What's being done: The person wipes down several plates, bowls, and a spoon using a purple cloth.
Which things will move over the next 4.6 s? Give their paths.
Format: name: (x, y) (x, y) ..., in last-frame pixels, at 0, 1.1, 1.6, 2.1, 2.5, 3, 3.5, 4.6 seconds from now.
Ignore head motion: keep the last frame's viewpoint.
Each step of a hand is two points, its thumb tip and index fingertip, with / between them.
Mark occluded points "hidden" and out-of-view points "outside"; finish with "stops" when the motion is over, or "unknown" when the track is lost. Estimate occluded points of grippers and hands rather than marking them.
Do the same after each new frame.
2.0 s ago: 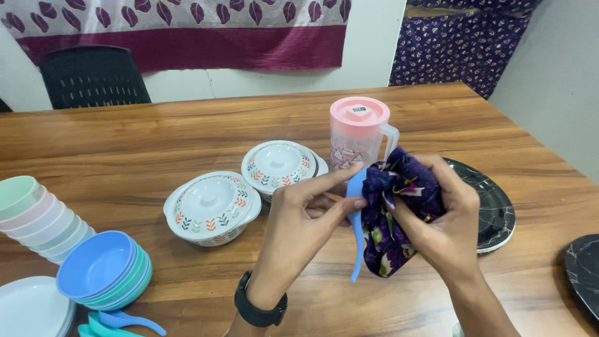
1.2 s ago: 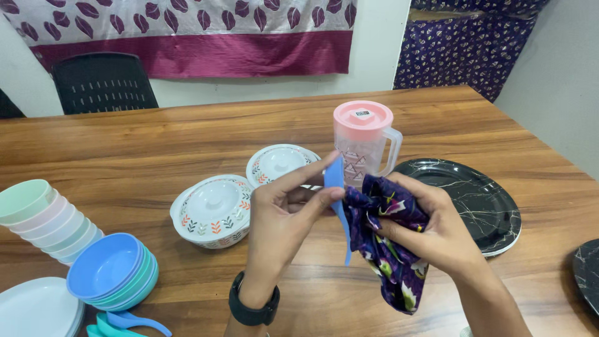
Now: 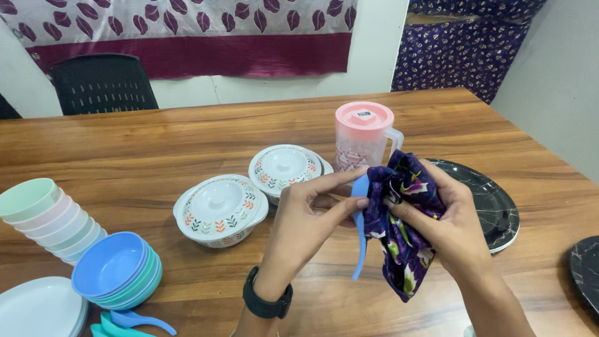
purple floral cloth: (404, 220) (366, 208) (356, 226) (307, 262) (319, 255) (274, 285) (256, 301) (263, 295)
blue plastic soup spoon: (360, 217) (359, 202) (347, 193) (257, 178) (256, 171) (148, 252) (129, 316) (142, 322)
left hand: (361, 204)/(363, 169) (353, 191)/(351, 175) (345, 188)/(336, 165) (244, 155)/(232, 133) (237, 153)/(224, 129) (132, 232)/(125, 207) (98, 300)/(96, 297) (119, 303)/(117, 299)
right hand: (390, 204)/(394, 168) (366, 216)/(362, 184) (341, 229)/(344, 177) (306, 269)/(301, 240) (317, 258)/(317, 226) (273, 288)/(261, 260) (254, 306)/(242, 278) (260, 296)/(250, 270)

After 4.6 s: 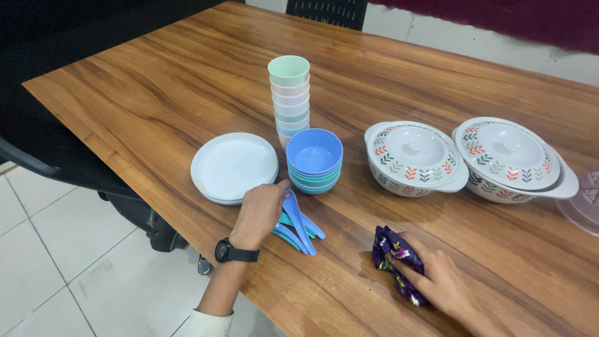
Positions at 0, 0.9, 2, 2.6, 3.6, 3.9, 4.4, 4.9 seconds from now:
blue plastic soup spoon: (295, 217) (299, 215) (304, 214) (312, 210) (304, 217) (303, 217) (306, 216) (313, 224)
bunch of teal and blue spoons: (292, 233) (290, 232) (292, 227) (298, 223) (295, 226) (297, 226) (299, 225) (302, 223)
left hand: (288, 193)/(286, 189) (278, 190)/(281, 190) (267, 211)/(291, 186) (270, 215)/(297, 189) (275, 215)/(291, 202) (276, 215)/(292, 202) (273, 208)/(291, 201) (298, 232)/(310, 221)

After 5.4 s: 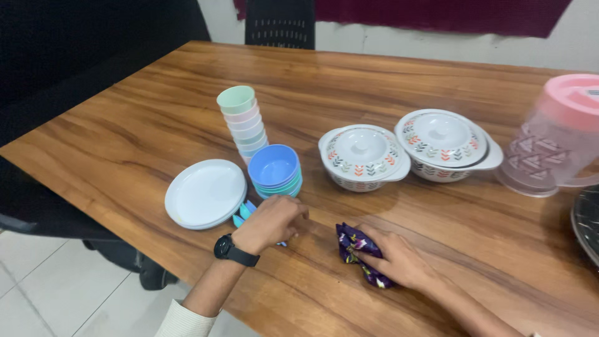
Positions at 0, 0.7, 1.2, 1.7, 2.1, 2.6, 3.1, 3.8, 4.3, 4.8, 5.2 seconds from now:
purple floral cloth: (362, 253) (560, 222) outside (531, 160) (577, 155) (519, 201) (537, 171) (500, 229) (537, 174) (544, 201) (567, 204)
white leaf-patterned lid: (362, 151) (343, 155) (355, 143) (550, 127) (516, 160) (561, 151) (505, 131) (546, 146) (525, 143) (578, 135) (596, 126)
left hand: (295, 236)/(303, 219) (349, 143)/(345, 138) (358, 141)/(355, 131) (468, 106)/(518, 110) (508, 125)/(513, 126) (547, 135)/(544, 161) (469, 106)/(498, 110) (583, 155)/(546, 119) (520, 119)/(512, 136) outside/(570, 114) outside/(579, 107)
right hand: (359, 254)/(353, 226) (545, 216)/(540, 180) outside (514, 178)/(569, 127) (591, 157)/outside (525, 192)/(553, 153) (514, 163)/(564, 123) (510, 179)/(507, 154) (518, 192)/(516, 151) (532, 181)/(572, 157) (569, 169)/(580, 149)

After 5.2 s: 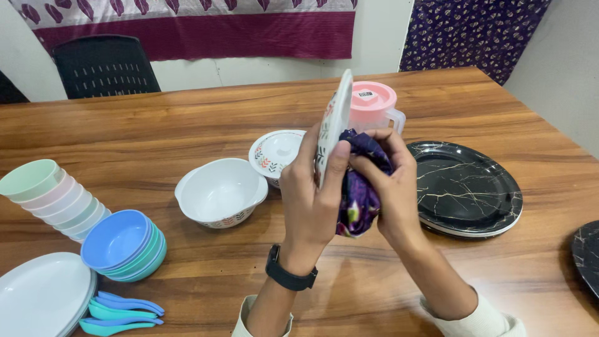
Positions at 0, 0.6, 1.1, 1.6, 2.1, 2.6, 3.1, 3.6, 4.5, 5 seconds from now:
purple floral cloth: (360, 183) (388, 159) (380, 159) (356, 187) (340, 184) (390, 162) (374, 182) (389, 161) (421, 157) (419, 156)
white leaf-patterned lid: (334, 131) (342, 161) (348, 179) (361, 184) (373, 142) (331, 180) (326, 207) (335, 113) (354, 131) (381, 126)
left hand: (341, 143)/(333, 117) (287, 135)/(321, 127) (326, 142)/(352, 145) (316, 138)/(359, 143) (343, 190)/(347, 172) (305, 201)/(328, 161) (325, 198)/(338, 177) (302, 144)/(300, 124) (293, 150)/(301, 138) (271, 143)/(318, 133)
right hand: (352, 158)/(355, 142) (384, 139)/(397, 127) (369, 154)/(376, 137) (349, 192)/(347, 173) (347, 198)/(319, 168) (392, 140)/(392, 109) (353, 188)/(357, 147) (377, 138)/(390, 121) (401, 137)/(434, 111) (410, 137)/(447, 118)

